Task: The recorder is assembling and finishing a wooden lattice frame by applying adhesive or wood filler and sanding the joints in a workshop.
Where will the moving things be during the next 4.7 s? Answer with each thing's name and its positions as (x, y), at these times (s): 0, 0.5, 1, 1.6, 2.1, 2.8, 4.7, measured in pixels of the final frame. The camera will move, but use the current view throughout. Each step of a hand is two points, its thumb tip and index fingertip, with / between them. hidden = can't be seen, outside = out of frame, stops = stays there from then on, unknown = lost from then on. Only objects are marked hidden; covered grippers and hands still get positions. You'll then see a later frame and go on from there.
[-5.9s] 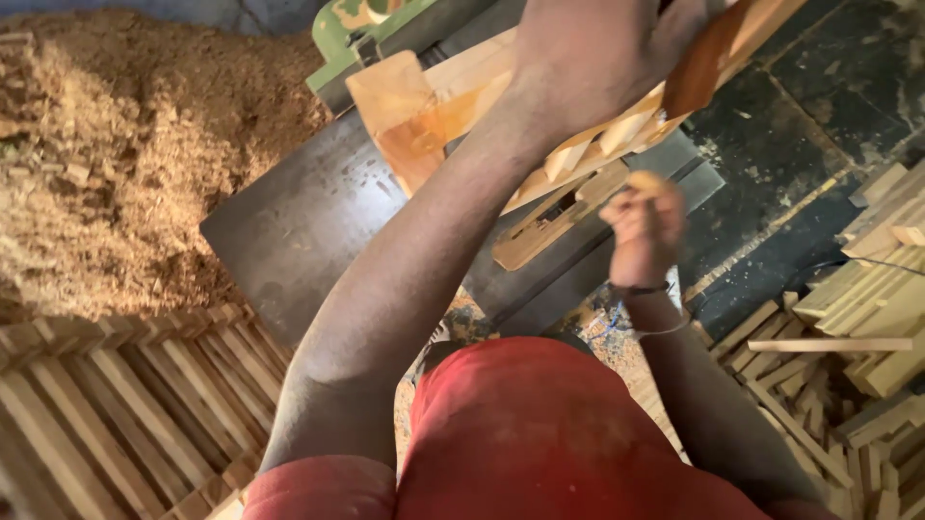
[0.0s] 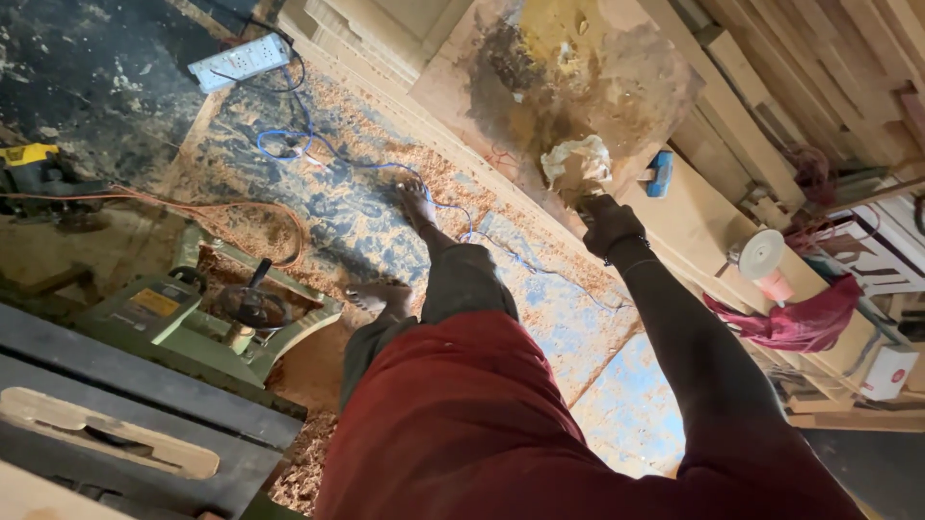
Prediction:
flat brown putty scraper: (588, 199) (498, 225) (345, 269) (161, 389) (115, 302) (107, 307) hidden
right hand: (591, 227)/(583, 201) (650, 252)/(640, 222) (360, 281)/(330, 260) (181, 393)/(161, 373) (134, 295)/(111, 296) (117, 293)/(108, 301) (118, 283)/(124, 277)

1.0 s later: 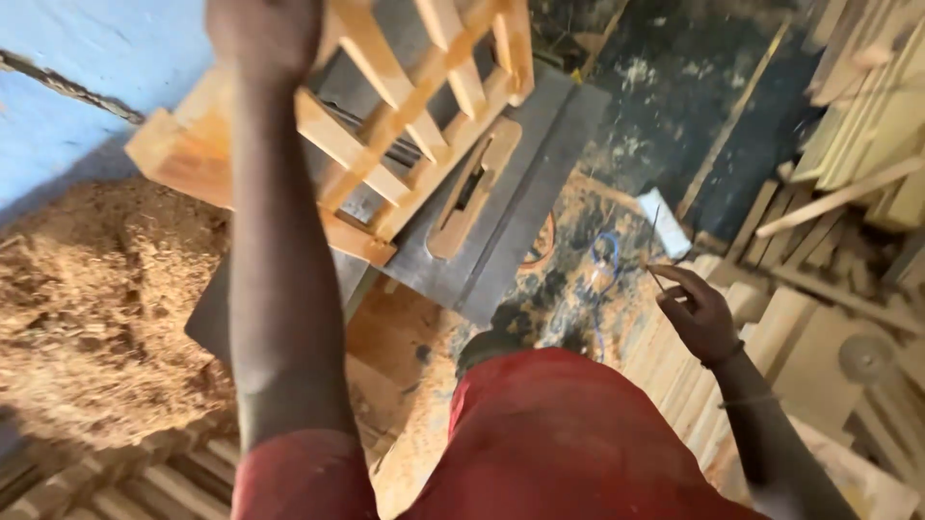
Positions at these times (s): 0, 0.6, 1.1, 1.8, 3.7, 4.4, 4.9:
wooden lattice frame: (379, 123) (310, 51) (376, 27) (396, 20) hidden (335, 40) (365, 62)
flat brown putty scraper: (659, 282) (496, 210) (543, 155) (531, 151) hidden (480, 14) outside
right hand: (660, 296)/(655, 268) (510, 225)/(502, 204) (561, 165)/(542, 151) (552, 154)/(530, 149) (558, 151)/(545, 149) outside outside

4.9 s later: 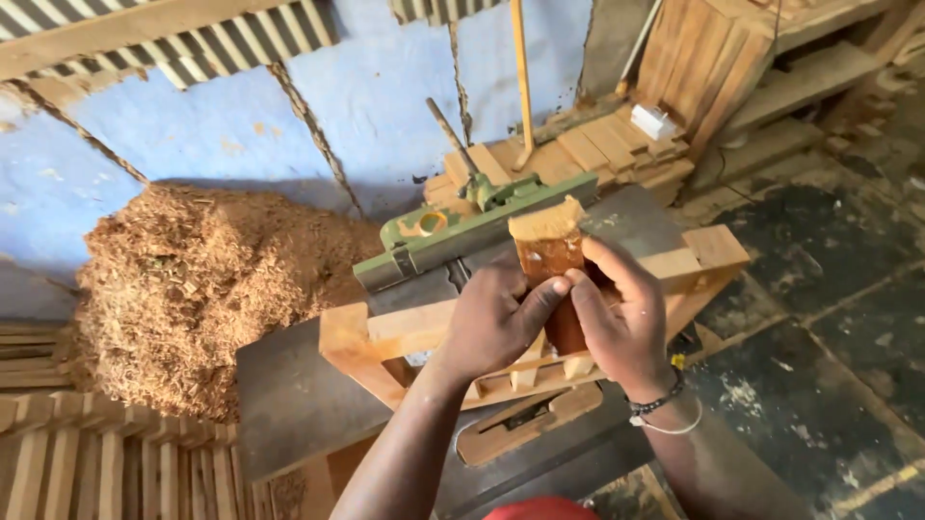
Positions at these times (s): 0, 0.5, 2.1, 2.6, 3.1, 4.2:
wooden lattice frame: (532, 347) (528, 342) hidden (516, 307) (520, 309) (511, 308)
flat brown putty scraper: (555, 277) (544, 290) hidden (537, 272) stops
left hand: (568, 285)/(567, 273) (549, 277)/(557, 290) unknown
right hand: (577, 276)/(577, 236) (581, 243)/(580, 204) (539, 396)/(532, 363) (551, 380)/(539, 361) (547, 381)/(535, 363) (549, 400)/(539, 392)

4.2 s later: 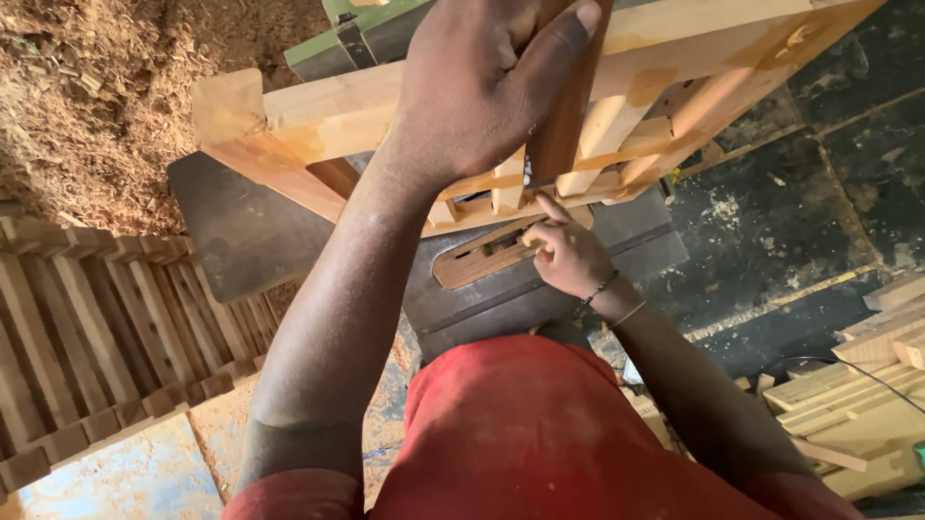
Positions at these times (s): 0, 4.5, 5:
wooden lattice frame: (513, 152) (442, 131) (447, 137)
flat brown putty scraper: (567, 87) (526, 110) (526, 113)
left hand: (589, 13)/(569, 22) outside/(541, 39) unknown
right hand: (542, 249)/(532, 240) (529, 247)/(535, 222) (563, 226)/(550, 185)

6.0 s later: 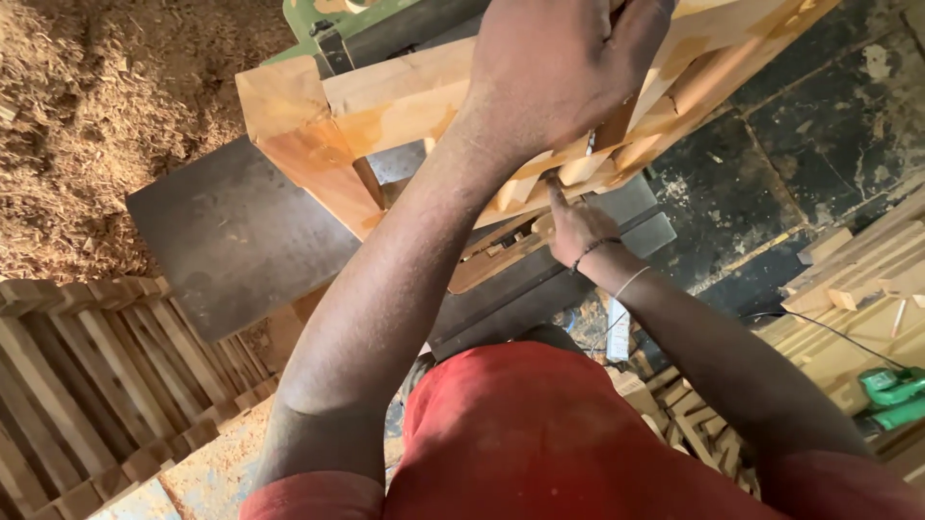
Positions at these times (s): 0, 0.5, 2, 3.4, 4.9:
wooden lattice frame: (542, 144) (538, 141) (544, 137) (579, 136) (686, 113)
flat brown putty scraper: (619, 108) (613, 99) (621, 61) (658, 52) (668, 33)
left hand: (658, 0)/(635, 15) outside/(624, 19) (651, 1)/outside outside outside/(658, 28)
right hand: (558, 226)/(554, 169) (558, 212)/(552, 179) (556, 222)/(554, 215) (612, 222)/(616, 208) (690, 220)/(680, 204)

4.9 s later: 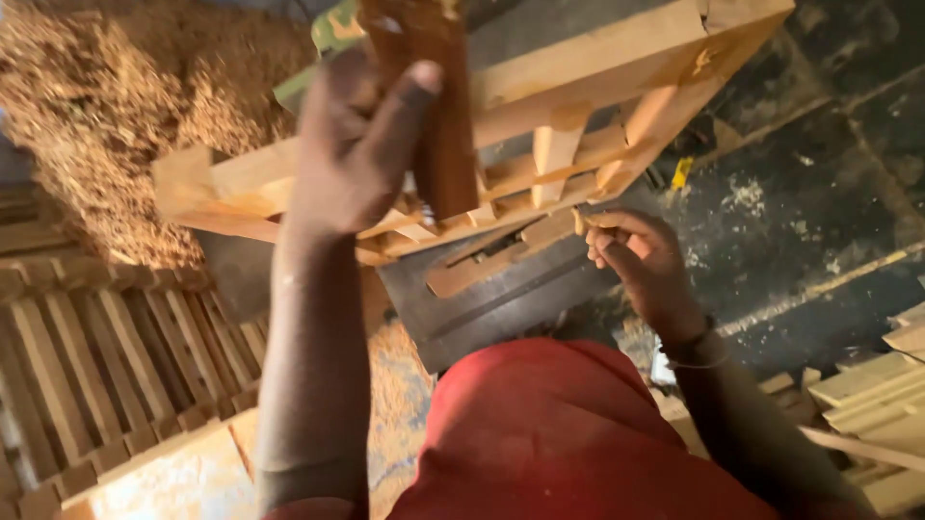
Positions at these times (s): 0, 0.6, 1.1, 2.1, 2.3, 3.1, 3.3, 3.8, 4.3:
wooden lattice frame: (470, 166) (558, 137) (509, 160) (517, 157) (507, 160) (518, 148) stops
flat brown putty scraper: (431, 104) (436, 93) (434, 117) (460, 92) (458, 98) (465, 79) (466, 74) (465, 62) (462, 73)
left hand: (426, 76)/(432, 97) (420, 78)/(426, 72) (383, 77)/(381, 102) (438, 44)/(414, 113) (433, 44)/(421, 105) (458, 36)/(425, 109) (462, 32)/(434, 104) (467, 28)/(447, 96) (458, 31)/(443, 92)
right hand: (598, 241)/(589, 225) (574, 227)/(572, 187) (579, 211)/(568, 193) (582, 220)/(571, 180) (576, 222)/(565, 189) (595, 226)/(584, 214) (596, 247)/(586, 237) (612, 196)/(609, 133) (597, 207)/(600, 143)

